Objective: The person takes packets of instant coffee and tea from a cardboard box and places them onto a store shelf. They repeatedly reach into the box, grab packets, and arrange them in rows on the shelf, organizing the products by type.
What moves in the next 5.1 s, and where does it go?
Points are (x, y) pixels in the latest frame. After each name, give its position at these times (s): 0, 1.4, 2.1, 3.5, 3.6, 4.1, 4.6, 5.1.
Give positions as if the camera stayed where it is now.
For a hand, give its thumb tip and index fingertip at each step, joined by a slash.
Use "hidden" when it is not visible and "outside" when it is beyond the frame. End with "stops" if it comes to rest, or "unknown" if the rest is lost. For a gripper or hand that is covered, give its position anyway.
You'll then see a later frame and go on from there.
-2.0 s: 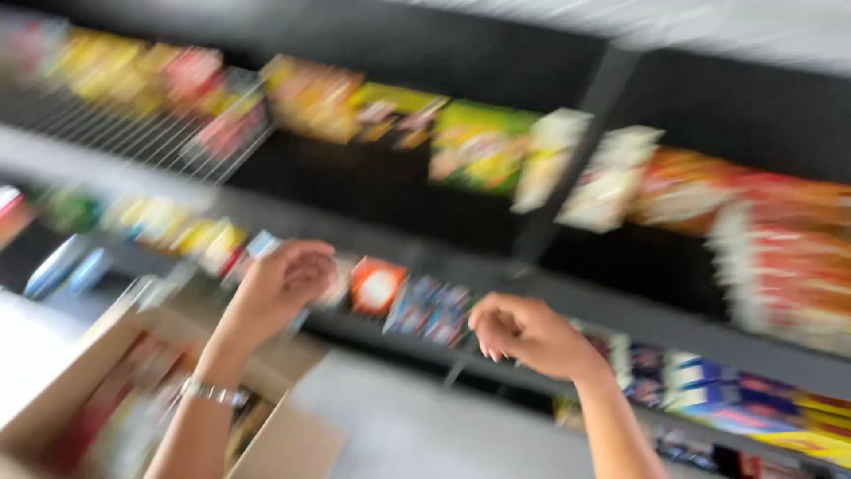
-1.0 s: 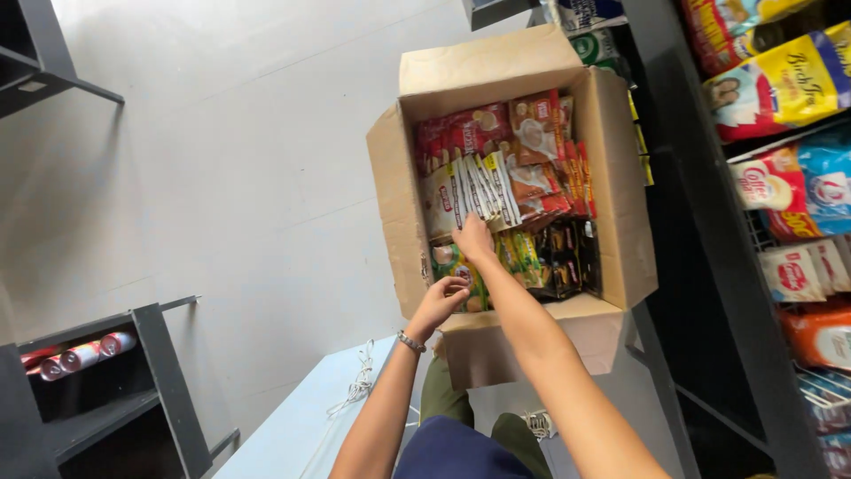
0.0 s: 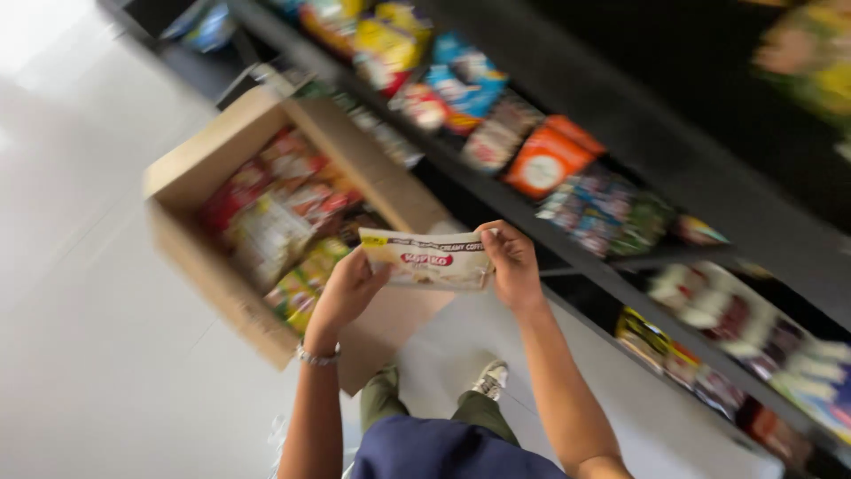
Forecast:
cream Kopiko coffee packet: (425, 259) outside outside hidden hidden hidden hidden hidden
cream Kopiko coffee packet: (267, 236) (267, 236) (267, 236) (267, 236) (267, 236) (267, 236) (243, 261) (267, 263)
left hand: (391, 270)/(381, 251) outside outside (368, 283)/(367, 275) (328, 290)/(332, 285) (301, 323)/(304, 318) (251, 309)/(254, 304) (219, 272)/(213, 262)
right hand: (487, 238)/(479, 241) outside outside (436, 257)/(436, 261) (383, 265)/(384, 264) (274, 281)/(277, 263) (259, 281)/(263, 268) (295, 236)/(287, 232)

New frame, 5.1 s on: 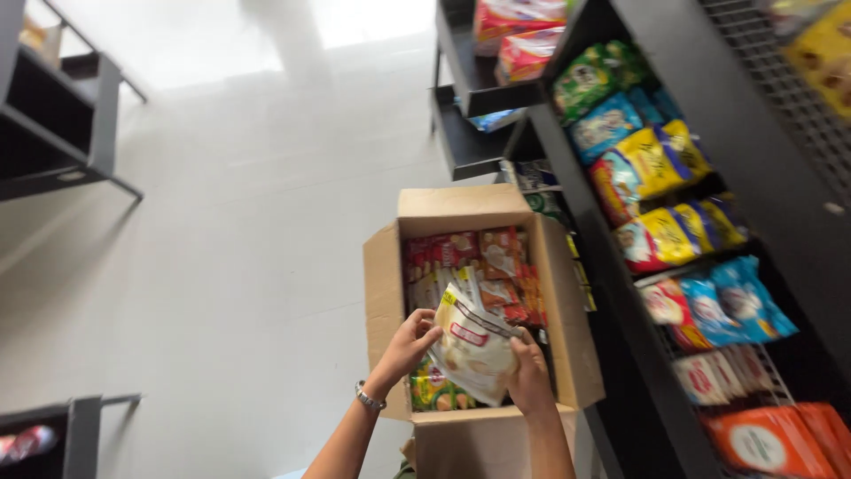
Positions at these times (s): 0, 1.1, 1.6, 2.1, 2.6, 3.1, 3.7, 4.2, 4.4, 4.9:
cream Kopiko coffee packet: (472, 346) outside outside outside outside outside outside stops
left hand: (441, 330)/(437, 315) outside outside outside outside outside outside (441, 380)/(443, 367) (420, 369)/(424, 360) (412, 346)/(414, 338)
right hand: (515, 347)/(509, 337) outside outside outside outside outside outside (577, 437)/(574, 426) (477, 370)/(477, 360) (430, 320)/(437, 297)

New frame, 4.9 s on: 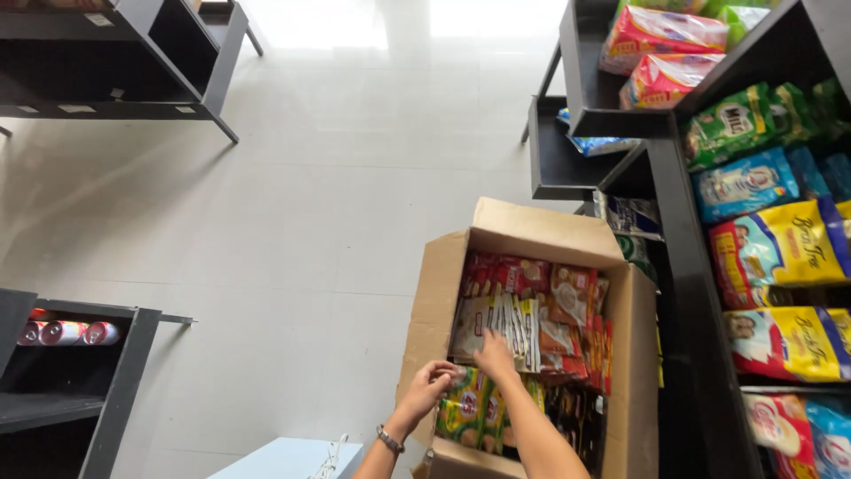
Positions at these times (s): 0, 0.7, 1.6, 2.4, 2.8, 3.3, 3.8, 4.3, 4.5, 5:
cream Kopiko coffee packet: (471, 329) (480, 317) (519, 402) outside hidden hidden hidden hidden hidden hidden
left hand: (449, 376)/(454, 368) (445, 379)/(449, 373) (493, 408)/(471, 358) outside unknown
right hand: (474, 348)/(487, 326) (482, 333)/(493, 325) (547, 413)/(549, 405) outside unknown

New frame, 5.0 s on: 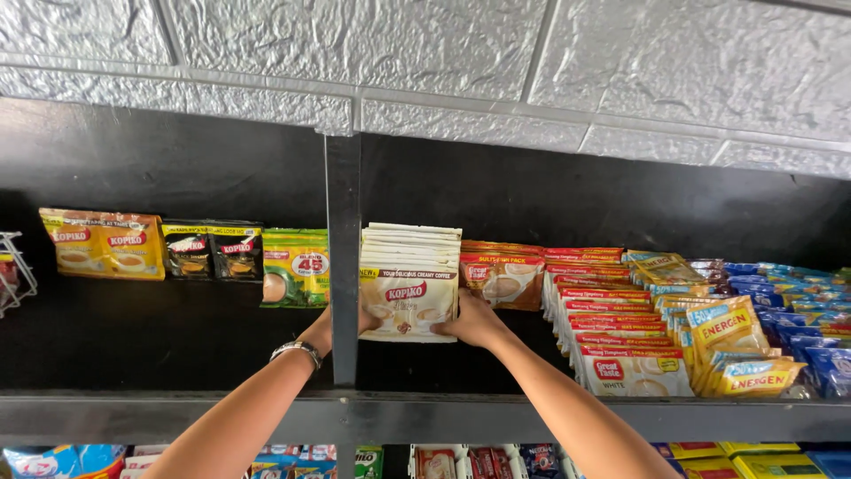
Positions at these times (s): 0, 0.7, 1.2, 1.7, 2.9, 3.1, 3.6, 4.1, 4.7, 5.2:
cream Kopiko coffee packet: (408, 306) (432, 294) (432, 294) (432, 294) (432, 294) (432, 294) (432, 294) (432, 294) (432, 294) hidden
cream Kopiko coffee packet: hidden hidden hidden outside outside outside outside (398, 404) (464, 240) (443, 292)
left hand: (381, 322)/(375, 304) (315, 332)/(312, 302) outside outside outside outside outside (301, 421)/(284, 375) (429, 263)/(429, 246) (416, 305)/(405, 284)
right hand: (434, 330)/(447, 294) (444, 349)/(450, 314) outside outside outside outside outside unknown

